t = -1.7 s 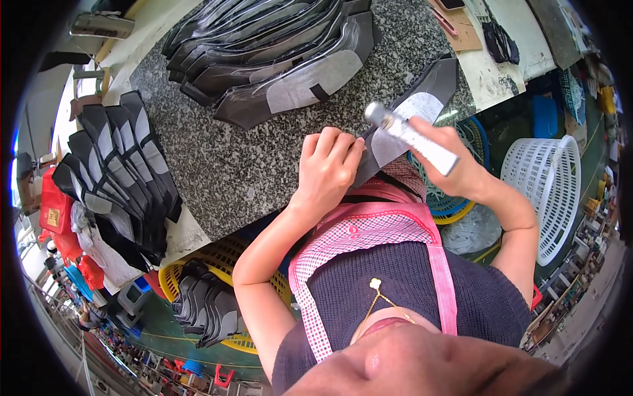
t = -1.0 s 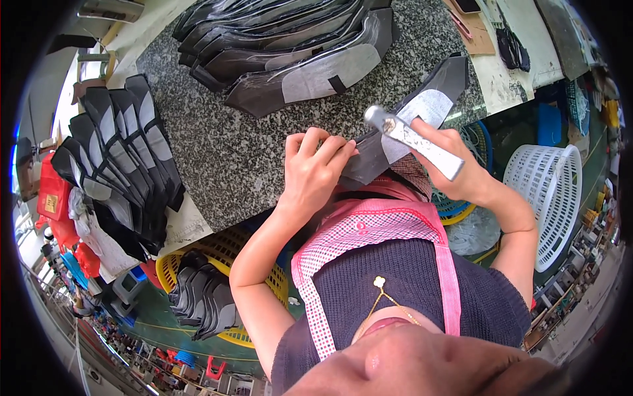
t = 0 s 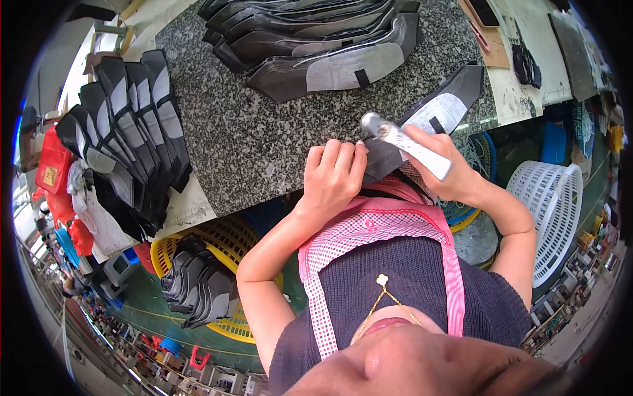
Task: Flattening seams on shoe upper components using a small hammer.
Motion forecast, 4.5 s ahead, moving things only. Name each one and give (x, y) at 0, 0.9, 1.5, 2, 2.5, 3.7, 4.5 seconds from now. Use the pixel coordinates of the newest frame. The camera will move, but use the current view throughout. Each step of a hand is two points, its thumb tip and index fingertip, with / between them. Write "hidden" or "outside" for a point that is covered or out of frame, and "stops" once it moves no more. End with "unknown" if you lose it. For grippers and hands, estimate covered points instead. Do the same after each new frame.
small metal hammer with wooden handle: (408, 146) (551, 119) (367, 56) (359, 36) (450, 127) (447, 118) (422, 136)
black and grey shoe upper piece: (427, 121) (115, 100) (167, 93) stops
black and grey shoe upper piece: (341, 68) (341, 68) (337, 73) (428, 172) (366, 156) (369, 158) (371, 160)
left hand: (358, 159)/(359, 147) (153, 180)/(129, 170) (303, 81)/(271, 64) (375, 174)/(369, 161) (372, 119)/(374, 102) (387, 128)/(386, 121) (384, 138)/(386, 130)
right hand: (406, 159)/(406, 147) (565, 114)/(536, 107) (377, 63)/(376, 53) (372, 46)/(382, 48) (450, 140)/(454, 139) (444, 129)/(442, 119) (434, 143)/(431, 132)

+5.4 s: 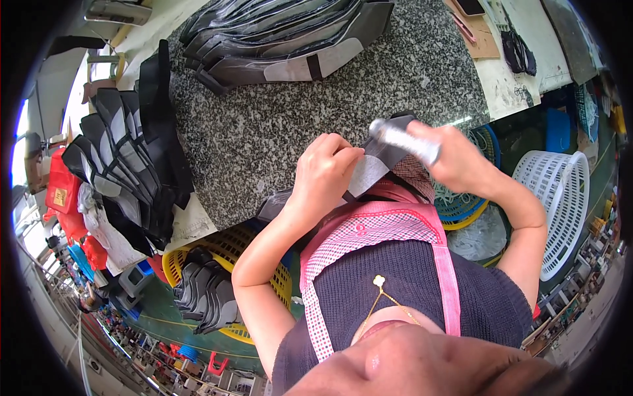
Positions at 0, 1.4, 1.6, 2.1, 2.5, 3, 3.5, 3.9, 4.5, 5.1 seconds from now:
small metal hammer with wooden handle: (407, 142) (438, 114) (420, 123) (403, 153) (384, 170) (396, 144) (421, 114) (430, 130) (422, 129) (397, 142)
black and grey shoe upper piece: (354, 174) (379, 153) (379, 151) (381, 158) (377, 159) (384, 150) (418, 111) (416, 112) (413, 115) (410, 114)
left hand: (355, 160)/(361, 152) (360, 155)/(366, 139) (362, 160)/(367, 141) (353, 163)/(355, 156) (345, 174)/(346, 168) (349, 174)/(350, 162) (376, 141)/(373, 127) (371, 142)/(374, 134) (365, 146)/(366, 138) (350, 155)/(341, 147)
right hand: (416, 149)/(416, 142) (426, 134)/(424, 122) (422, 140)/(418, 128) (404, 160)/(401, 150) (392, 171)/(397, 163) (407, 152)/(403, 142) (424, 126)/(422, 121) (428, 137)/(429, 128) (417, 142)/(417, 133) (410, 155)/(403, 143)

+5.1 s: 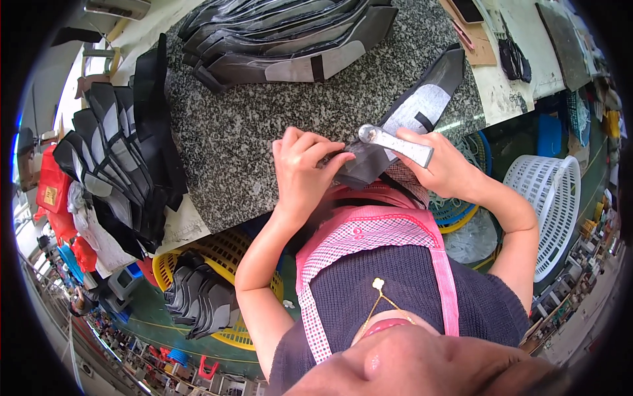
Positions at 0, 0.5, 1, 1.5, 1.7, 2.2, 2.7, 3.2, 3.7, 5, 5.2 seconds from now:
small metal hammer with wooden handle: (397, 145) (406, 140) (400, 142) (377, 149) (438, 103) (474, 103) (447, 93) (443, 94) (295, 7) (428, 102) (431, 113)
black and grey shoe upper piece: (154, 115) (154, 115) (154, 115) (154, 115) (154, 115) (154, 115) (152, 118) (96, 198) (91, 195) stops
black and grey shoe upper piece: (410, 117) (411, 118) (409, 119) (404, 113) (383, 145) (110, 223) (118, 233) hidden hidden hidden hidden
black and grey shoe upper piece: (307, 68) (307, 68) (307, 68) (307, 68) (307, 68) (307, 68) (307, 68) (307, 68) (297, 66) (348, 144) (346, 154)
left hand: (349, 157)/(340, 149) (352, 158)/(347, 152) (348, 163)/(347, 151) (376, 172)/(375, 154) (364, 170)/(366, 151) (127, 213)/(114, 197) (169, 127)/(141, 124) (122, 217)/(98, 201) (281, 71)/(264, 50) (378, 98)/(374, 89) (378, 107)/(376, 102)
right hand: (409, 158)/(402, 146) (401, 153)/(399, 142) (397, 158)/(395, 146) (386, 158)/(376, 139) (440, 110)/(427, 117) (489, 88)/(472, 101) (459, 74)/(444, 88) (448, 75)/(435, 91) (291, 44)/(319, 16) (431, 112)/(426, 121) (432, 122)/(421, 127)

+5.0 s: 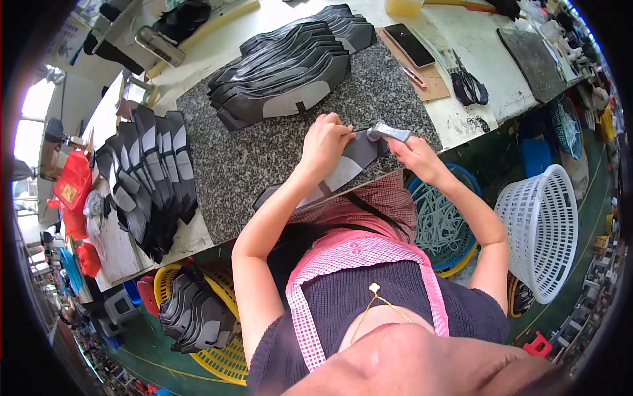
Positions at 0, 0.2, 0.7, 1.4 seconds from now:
small metal hammer with wooden handle: (391, 134) (394, 142) (399, 148) (394, 131)
left hand: (352, 137)/(350, 130) (353, 143)/(351, 140) (362, 139)/(364, 131) (355, 152)/(361, 142)
right hand: (393, 140)/(393, 151) (394, 148)/(388, 156) (400, 156)/(399, 154) (398, 139)/(401, 141)

